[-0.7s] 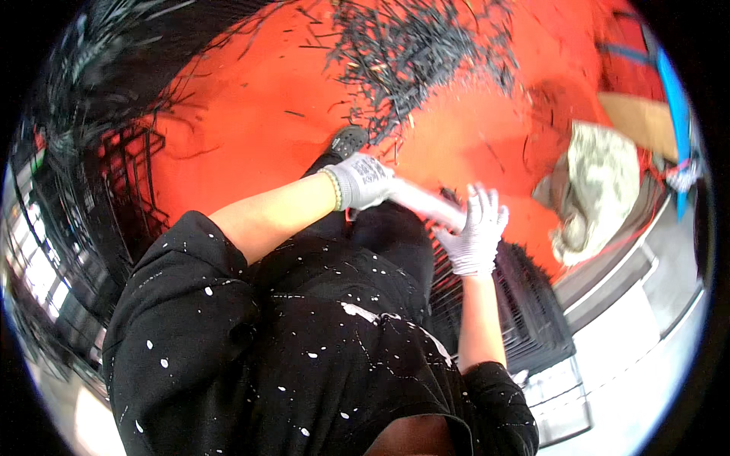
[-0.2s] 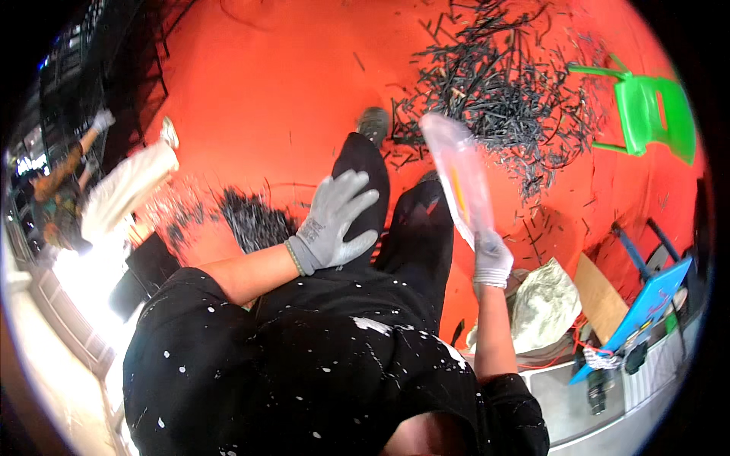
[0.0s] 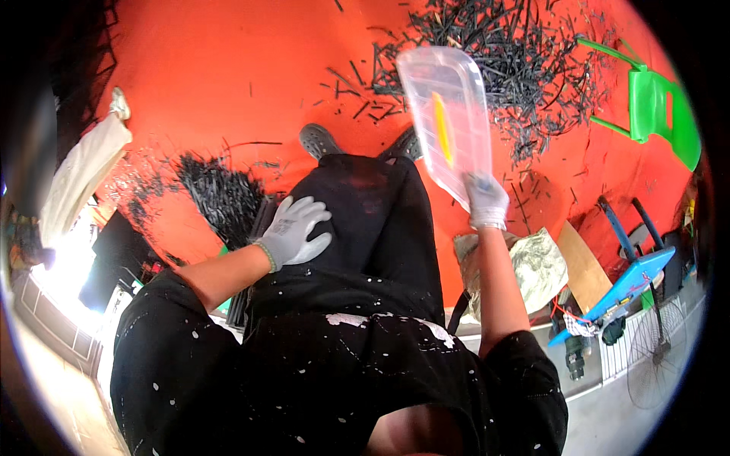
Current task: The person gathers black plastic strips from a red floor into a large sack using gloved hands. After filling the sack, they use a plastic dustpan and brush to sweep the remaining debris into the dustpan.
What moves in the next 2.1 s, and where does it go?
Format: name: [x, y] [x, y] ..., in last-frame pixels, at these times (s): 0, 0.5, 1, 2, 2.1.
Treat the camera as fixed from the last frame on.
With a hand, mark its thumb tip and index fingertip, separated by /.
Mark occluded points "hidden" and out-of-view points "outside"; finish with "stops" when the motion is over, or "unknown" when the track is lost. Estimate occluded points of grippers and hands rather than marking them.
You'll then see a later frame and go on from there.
clear plastic lid with yellow handle: [445, 123] [287, 94] [279, 88] [350, 103] [348, 108]
left hand: [325, 240]/[326, 219] [313, 261]/[317, 247] [310, 261]/[314, 247] [306, 254]/[311, 243] [307, 254]/[313, 243]
right hand: [463, 174]/[467, 179] [307, 103]/[314, 102] [293, 87]/[300, 87] [387, 123]/[395, 124] [375, 125]/[384, 125]

